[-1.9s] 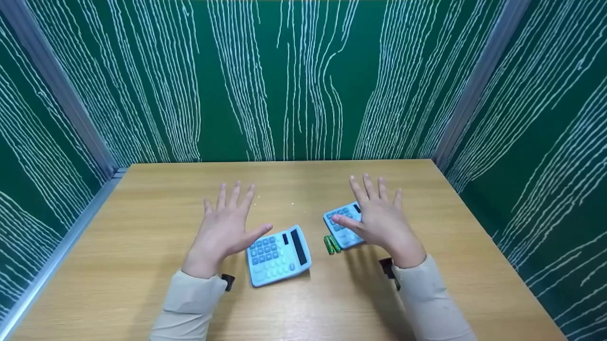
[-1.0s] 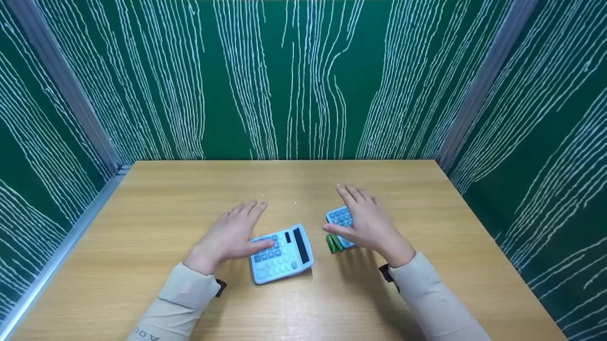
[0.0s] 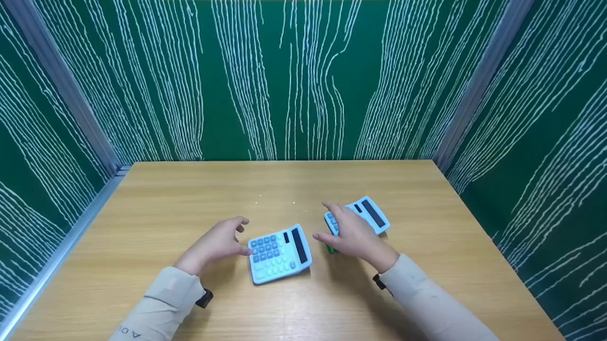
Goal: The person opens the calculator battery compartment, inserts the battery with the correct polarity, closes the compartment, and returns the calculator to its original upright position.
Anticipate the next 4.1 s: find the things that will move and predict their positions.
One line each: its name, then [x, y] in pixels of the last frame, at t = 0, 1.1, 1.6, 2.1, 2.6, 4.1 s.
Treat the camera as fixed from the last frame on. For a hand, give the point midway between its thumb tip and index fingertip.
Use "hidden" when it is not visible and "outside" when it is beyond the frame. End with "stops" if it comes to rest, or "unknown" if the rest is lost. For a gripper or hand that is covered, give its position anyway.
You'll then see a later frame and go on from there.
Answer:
light blue calculator: [280, 255] [280, 255] [279, 254] [279, 255] [280, 250] [289, 239]
left hand: [262, 234] [259, 248] [266, 249] [268, 248] [267, 242] [272, 224]
right hand: [331, 216] [317, 232] [311, 236] [312, 236] [314, 231] [325, 222]

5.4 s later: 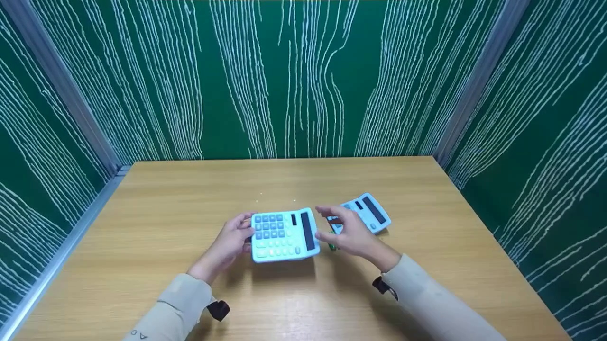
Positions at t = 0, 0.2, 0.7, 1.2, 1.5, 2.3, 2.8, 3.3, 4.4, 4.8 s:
light blue calculator: [285, 236] [284, 235] [282, 240] [281, 243] [282, 243] [291, 233] [294, 228] [294, 222] [298, 219] [301, 220]
light blue battery cover: hidden hidden hidden hidden hidden hidden hidden [306, 226] [314, 218] [317, 219]
left hand: [268, 219] [267, 218] [270, 220] [270, 222] [273, 223] [277, 218] [285, 221] [284, 212] [292, 210] [296, 209]
right hand: [327, 218] [325, 226] [316, 245] [315, 249] [315, 249] [323, 236] [328, 229] [328, 216] [334, 206] [336, 204]

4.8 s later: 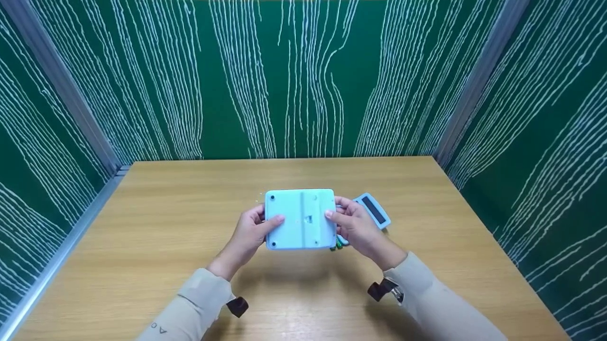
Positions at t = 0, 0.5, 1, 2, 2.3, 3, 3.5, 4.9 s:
light blue calculator: [301, 220] [298, 220] [296, 215] [296, 210] [296, 211] [293, 210] [292, 210] [288, 210]
light blue battery cover: [316, 219] [313, 219] [312, 214] [318, 204] [318, 204] [316, 203] [317, 206] [325, 208]
right hand: [335, 204] [334, 206] [337, 197] [326, 199] [326, 198] [324, 198] [322, 202] [333, 205]

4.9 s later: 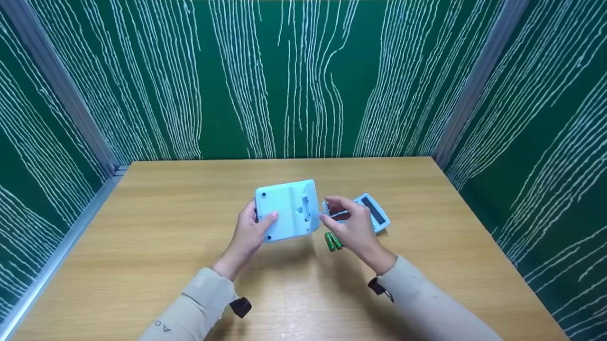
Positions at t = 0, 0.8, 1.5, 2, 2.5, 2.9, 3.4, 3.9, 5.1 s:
light blue calculator: [287, 210] [280, 208] [274, 207] [271, 207] [271, 208] [272, 208] [271, 209] hidden [271, 208]
light blue battery cover: [325, 208] [323, 223] [317, 235] [314, 245] [312, 259] [311, 268] [311, 279] [313, 285] [312, 284]
left hand: [287, 201] [279, 199] [273, 199] stops
right hand: [333, 205] [329, 221] [324, 234] [322, 245] [322, 258] [321, 269] [322, 279] stops

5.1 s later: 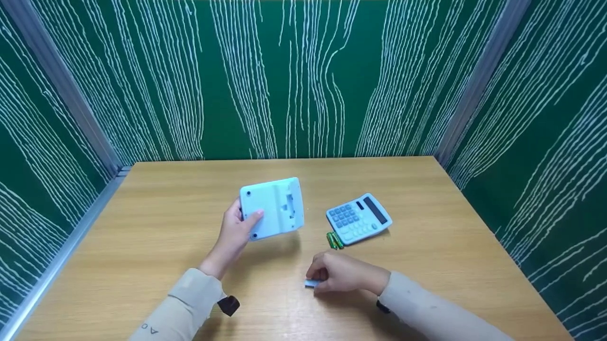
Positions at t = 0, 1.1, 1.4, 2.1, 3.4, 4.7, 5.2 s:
green battery: [331, 242] [331, 242] [331, 242] [331, 242] [318, 248] [318, 238] [318, 230]
right hand: [323, 283] [331, 246] [332, 238] [341, 237] [327, 249] [331, 238] [331, 231]

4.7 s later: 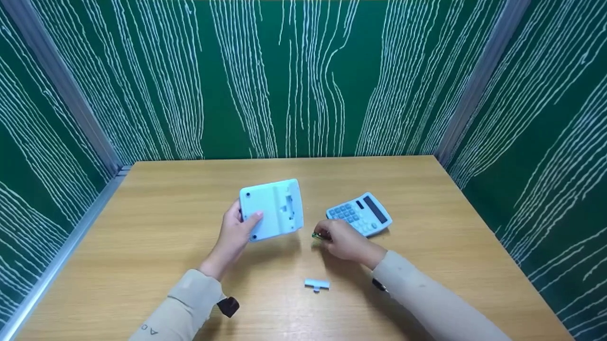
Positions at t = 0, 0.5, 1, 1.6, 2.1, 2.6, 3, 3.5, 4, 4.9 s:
light blue calculator: [271, 210] [273, 210] [273, 210] [277, 210] [279, 211] [282, 213] [285, 214] [288, 217] stops
green battery: [318, 237] [318, 229] [320, 225] [321, 219] [321, 216] [316, 213] [312, 213] [310, 215] [308, 219] [308, 221]
left hand: [271, 201] [272, 202] [273, 202] [277, 202] [278, 201] [280, 203] [285, 204] [287, 206] stops
right hand: [331, 237] [331, 230] [331, 228] [331, 219] [331, 211] [329, 207] [326, 208] [324, 210] [322, 212] [326, 203]

